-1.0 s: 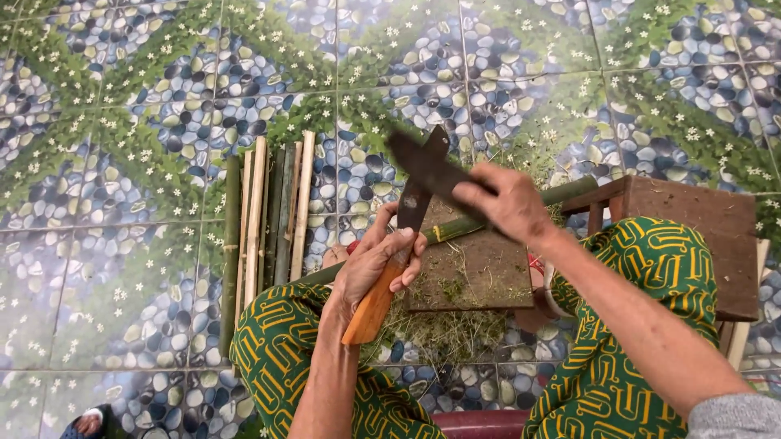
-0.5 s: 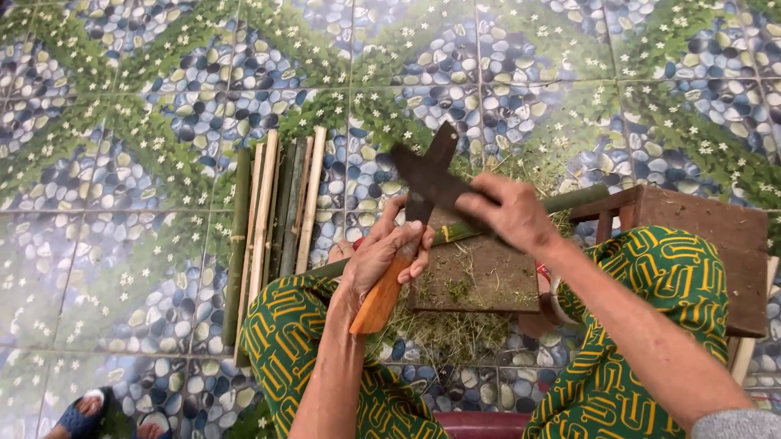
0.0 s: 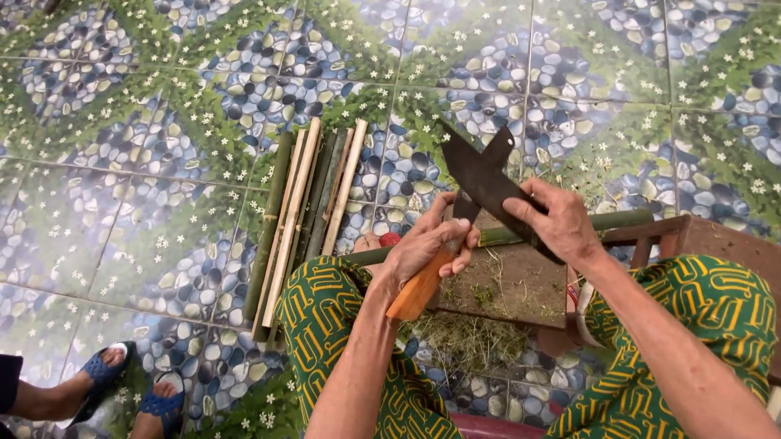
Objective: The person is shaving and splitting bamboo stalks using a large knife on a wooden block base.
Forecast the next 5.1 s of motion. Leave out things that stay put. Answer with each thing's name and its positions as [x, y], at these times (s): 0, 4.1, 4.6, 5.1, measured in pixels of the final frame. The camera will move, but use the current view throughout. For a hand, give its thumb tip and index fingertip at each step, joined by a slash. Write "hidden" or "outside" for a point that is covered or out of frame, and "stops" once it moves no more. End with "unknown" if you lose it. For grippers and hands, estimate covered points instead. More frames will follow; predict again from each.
knife with orange wooden handle: [458, 222] [397, 198] stops
dark handleless blade with hooked tip: [498, 195] [490, 297] stops
left hand: [465, 222]/[467, 197] [408, 189]/[392, 170] stops
right hand: [509, 200]/[520, 204] [549, 366]/[528, 367] unknown

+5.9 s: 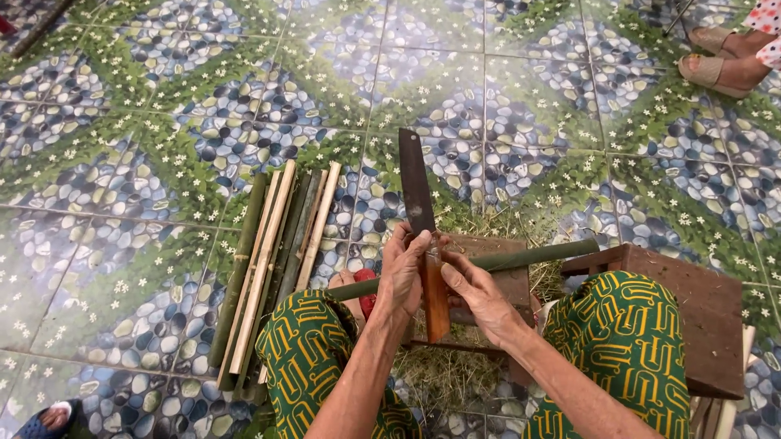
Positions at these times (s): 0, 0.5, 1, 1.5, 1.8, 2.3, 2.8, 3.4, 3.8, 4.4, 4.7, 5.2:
knife with orange wooden handle: [425, 235] [431, 246] [422, 256] [451, 233] [439, 221] [422, 220] [410, 219] [460, 248] [463, 253] [457, 257] [447, 260] [452, 256]
dark handleless blade with hooked tip: [469, 315] [469, 315] [469, 315] [469, 315] [468, 312] [467, 310] [480, 315] [522, 205] [534, 199] [516, 209] [509, 227] [501, 220]
left hand: [430, 229]/[424, 230] [411, 226]/[408, 235] [382, 218]/[381, 225] [436, 233]/[446, 227] [455, 242]/[455, 227] [427, 229]/[430, 208] [416, 234]/[417, 206] [467, 274]/[467, 235] [467, 278]/[470, 240] [460, 279]/[466, 245] [452, 275]/[456, 243] [457, 280]/[458, 241]
right hand: [442, 265]/[432, 253] [447, 274]/[438, 284] [443, 293]/[440, 296] [465, 260]/[448, 268] [455, 257]/[438, 256] [476, 325]/[476, 299] [472, 322]/[478, 300] [518, 213]/[523, 191] [503, 215]/[514, 179] [488, 226]/[495, 189] [478, 243]/[478, 201] [481, 239]/[482, 200]

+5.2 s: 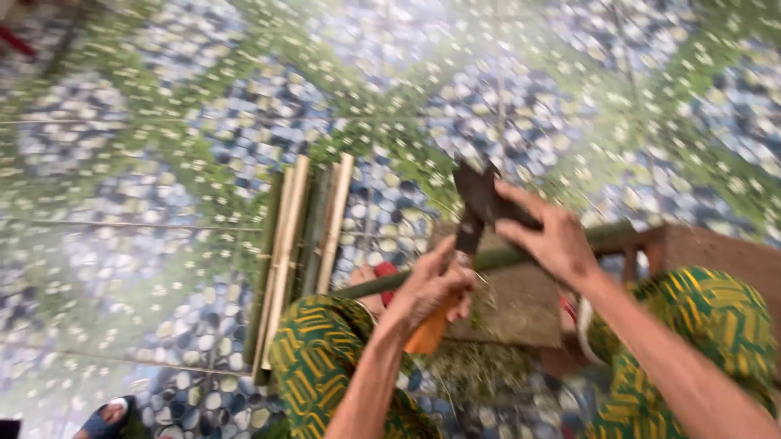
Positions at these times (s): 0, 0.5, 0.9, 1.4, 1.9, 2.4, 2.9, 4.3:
knife with orange wooden handle: [465, 250] [466, 252] [457, 252] [451, 249] [452, 253] [454, 253] [459, 252] [440, 247]
dark handleless blade with hooked tip: [510, 215] [515, 215] [503, 242] [497, 237] [495, 233] [503, 224] [523, 210] [522, 191]
left hand: [471, 277]/[471, 233] [471, 282]/[475, 234] [464, 274]/[455, 232] [460, 275]/[462, 231] [459, 275]/[464, 233] [459, 274]/[465, 234] [463, 275]/[465, 238] [447, 259]/[437, 231]
right hand: [496, 231]/[495, 188] [502, 225]/[503, 183] [493, 248]/[487, 210] [479, 246]/[475, 205] [478, 245]/[472, 203] [489, 236]/[485, 196] [505, 211]/[513, 177] [520, 196]/[536, 199]

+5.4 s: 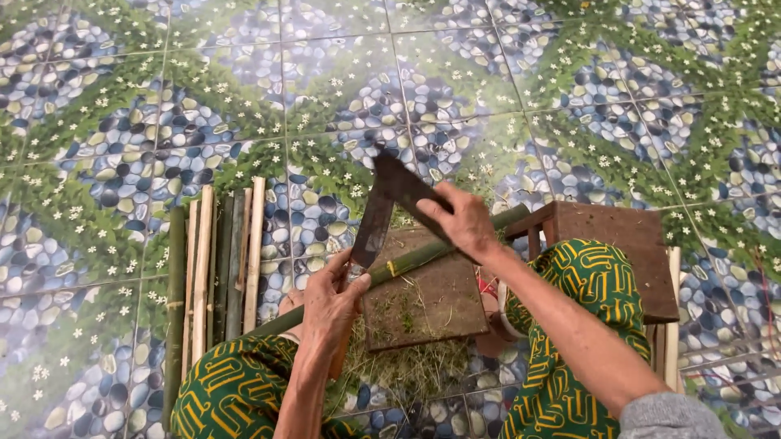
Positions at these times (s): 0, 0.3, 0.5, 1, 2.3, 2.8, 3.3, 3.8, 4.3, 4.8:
knife with orange wooden handle: [361, 261] [356, 262] [353, 260] [350, 260] [368, 262] [378, 268] [374, 265] [369, 239] [366, 228] [381, 240]
dark handleless blade with hooked tip: [427, 205] [427, 199] [412, 222] [411, 228] [432, 192] [422, 203] [417, 208] [431, 202] [437, 211] [412, 224]
left hand: [362, 277]/[350, 250] [362, 272]/[351, 247] [363, 274]/[349, 246] [359, 273]/[348, 244] [376, 276]/[376, 233] [382, 282]/[384, 240] [376, 280]/[380, 238] [380, 249]/[373, 211] [378, 235]/[372, 214] [389, 245]/[383, 224]
right hand: [417, 207]/[432, 208] [417, 206]/[433, 204] [399, 229]/[413, 225] [404, 235]/[417, 235] [428, 191]/[440, 200] [422, 202]/[434, 206] [407, 210]/[419, 216] [431, 203]/[437, 216] [440, 209]/[437, 218] [401, 223]/[398, 231]

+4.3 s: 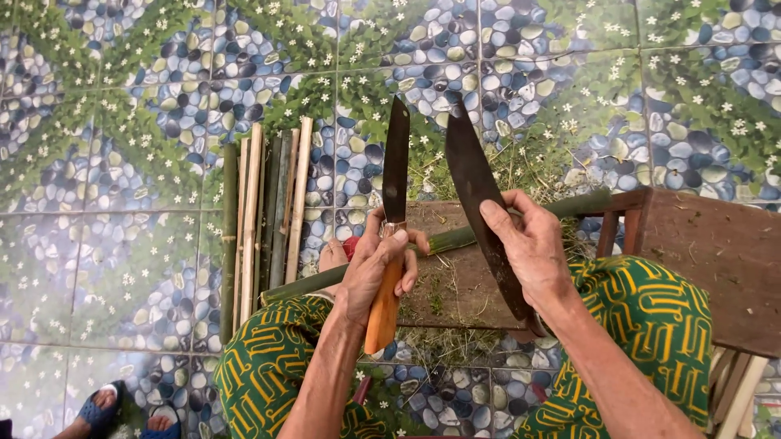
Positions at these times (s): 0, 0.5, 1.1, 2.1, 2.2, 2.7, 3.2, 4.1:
knife with orange wooden handle: [394, 222] [409, 240] [407, 240] [429, 223] [430, 213] [426, 221] [496, 189] [466, 219]
dark handleless blade with hooked tip: [484, 207] [444, 234] [431, 228] [439, 217] [437, 224] [406, 210] [394, 224] [390, 246]
left hand: [405, 234]/[405, 203] [416, 250]/[415, 219] [411, 244]/[409, 207] [435, 283]/[414, 221] [425, 281]/[413, 223] [395, 252]/[400, 215] [402, 260]/[395, 233] [384, 279]/[385, 249]
right hand: [488, 207]/[483, 214] [429, 233]/[426, 239] [411, 226]/[411, 225] [423, 218]/[427, 221] [425, 219]/[429, 224] [426, 210]/[430, 214] [484, 174]/[489, 192] [448, 220]/[463, 229]

